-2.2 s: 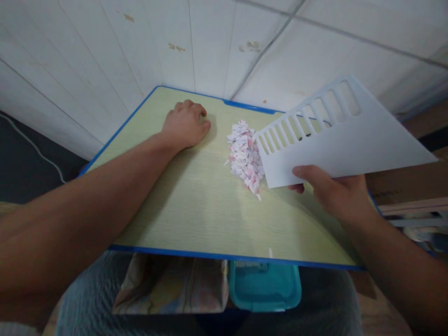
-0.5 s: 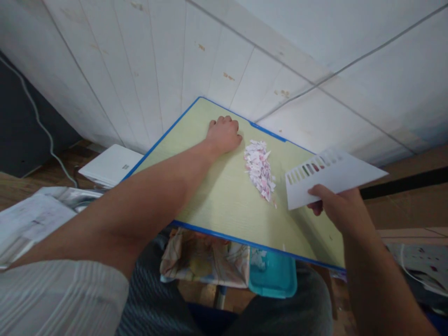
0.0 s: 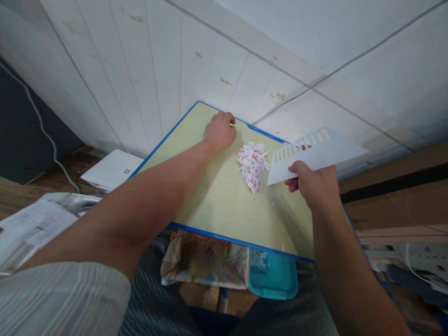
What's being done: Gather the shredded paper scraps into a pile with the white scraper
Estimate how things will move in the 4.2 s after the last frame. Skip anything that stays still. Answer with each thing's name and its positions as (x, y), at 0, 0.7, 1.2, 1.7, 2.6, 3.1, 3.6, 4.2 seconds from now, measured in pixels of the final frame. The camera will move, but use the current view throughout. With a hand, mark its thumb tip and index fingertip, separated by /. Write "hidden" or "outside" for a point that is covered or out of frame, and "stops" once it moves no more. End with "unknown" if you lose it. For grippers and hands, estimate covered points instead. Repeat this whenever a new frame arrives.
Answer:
white slotted plastic scraper: (315, 156) (279, 139) (286, 158) (324, 161) (308, 181) (304, 180) (303, 168) (293, 182)
pile of pink and white paper scraps: (252, 165) (256, 172) (265, 190) (261, 171) (263, 165) (263, 167) (266, 171) (266, 171)
left hand: (227, 128)/(234, 123) (220, 122)/(230, 113) (223, 123)/(231, 118) (225, 123)/(230, 121) (223, 131)/(230, 131) (228, 137)/(230, 134) (230, 136)/(229, 130) (237, 139)/(232, 129)
right hand: (284, 165)/(287, 165) (261, 152)/(263, 151) (268, 174)/(277, 187) (295, 175)/(300, 189) (275, 207)/(281, 216) (275, 201)/(279, 214) (267, 191)/(275, 213) (262, 208)/(270, 226)

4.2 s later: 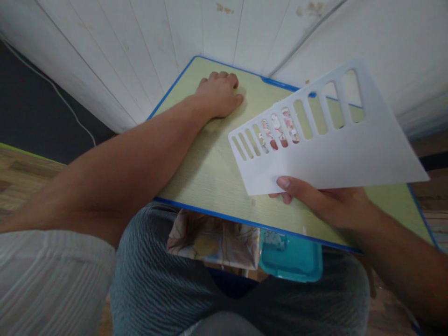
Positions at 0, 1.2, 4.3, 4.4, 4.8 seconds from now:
white slotted plastic scraper: (323, 143) (319, 150) (391, 200) (389, 199) (374, 175)
pile of pink and white paper scraps: (279, 129) (279, 129) (279, 129) (279, 129) (282, 139)
right hand: (274, 181)/(286, 203) (268, 194)/(286, 215) (350, 211)/(346, 223) (349, 209)/(345, 220) (333, 180)/(332, 197)

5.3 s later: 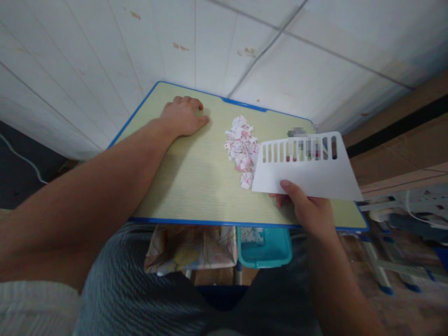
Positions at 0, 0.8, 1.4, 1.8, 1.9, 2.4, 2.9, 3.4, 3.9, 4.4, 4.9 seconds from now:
white slotted plastic scraper: (306, 169) (309, 175) (298, 178) (286, 183) (282, 185) (308, 174) (303, 170) (305, 170) (300, 172) (295, 174) (295, 175)
right hand: (281, 179)/(284, 193) (282, 187)/(286, 198) (272, 190)/(276, 211) (259, 198)/(265, 224) (256, 202)/(262, 225) (281, 178)/(281, 182) (274, 180)/(275, 192) (276, 178)/(274, 193) (271, 183)/(273, 199) (266, 189)/(270, 207) (267, 189)/(271, 210)

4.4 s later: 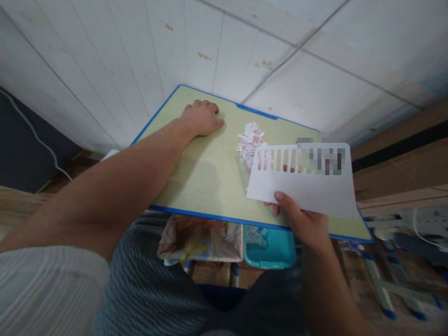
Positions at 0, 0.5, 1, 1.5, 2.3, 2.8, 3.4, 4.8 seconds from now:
white slotted plastic scraper: (303, 179) (303, 180) (305, 179) (309, 178) (292, 183) (283, 180) (278, 181) (276, 181)
right hand: (275, 191)/(277, 208) (275, 191)/(278, 211) (275, 191)/(279, 213) (278, 188)/(280, 212) (268, 195)/(271, 221) (259, 192)/(260, 213) (257, 197)/(264, 220) (254, 200)/(265, 221)

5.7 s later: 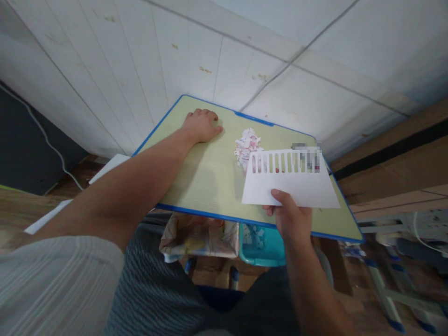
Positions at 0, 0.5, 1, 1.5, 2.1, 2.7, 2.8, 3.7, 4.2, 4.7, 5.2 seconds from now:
white slotted plastic scraper: (288, 178) (300, 176) (286, 169) (284, 167) (301, 179) (298, 172) (298, 174) (296, 177) (293, 178) (293, 178) (297, 177)
pile of pink and white paper scraps: (249, 147) (248, 155) (247, 152) (249, 152) (255, 157) stops
left hand: (221, 128)/(216, 120) (208, 141)/(202, 131) (209, 151)/(202, 139) stops
right hand: (270, 190)/(272, 190) (280, 177)/(275, 181) (269, 175)/(269, 181) (268, 175)/(267, 181) (284, 183)/(282, 189) (280, 180)/(277, 190) (280, 181)/(277, 189) (283, 187)/(282, 191) (284, 189)/(283, 189) (279, 187)/(279, 193) (284, 184)/(283, 188)

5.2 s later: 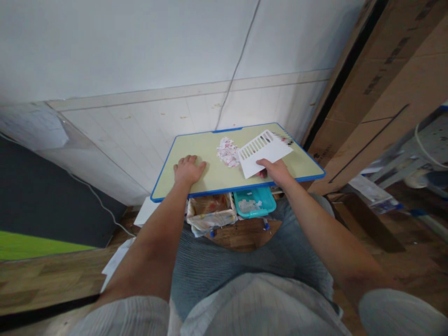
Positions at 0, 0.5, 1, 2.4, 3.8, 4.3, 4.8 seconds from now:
white slotted plastic scraper: (262, 153) (263, 150) (245, 158) (264, 149) (250, 142) (253, 141) (256, 140)
left hand: (204, 163)/(198, 158) (205, 162)/(198, 158) (206, 162)/(199, 158) (206, 163)/(200, 158) (208, 149)/(206, 145) stops
right hand: (256, 161)/(258, 165) (251, 160)/(255, 166) (235, 169)/(240, 172) (251, 158)/(254, 159) (240, 159)/(247, 166) unknown

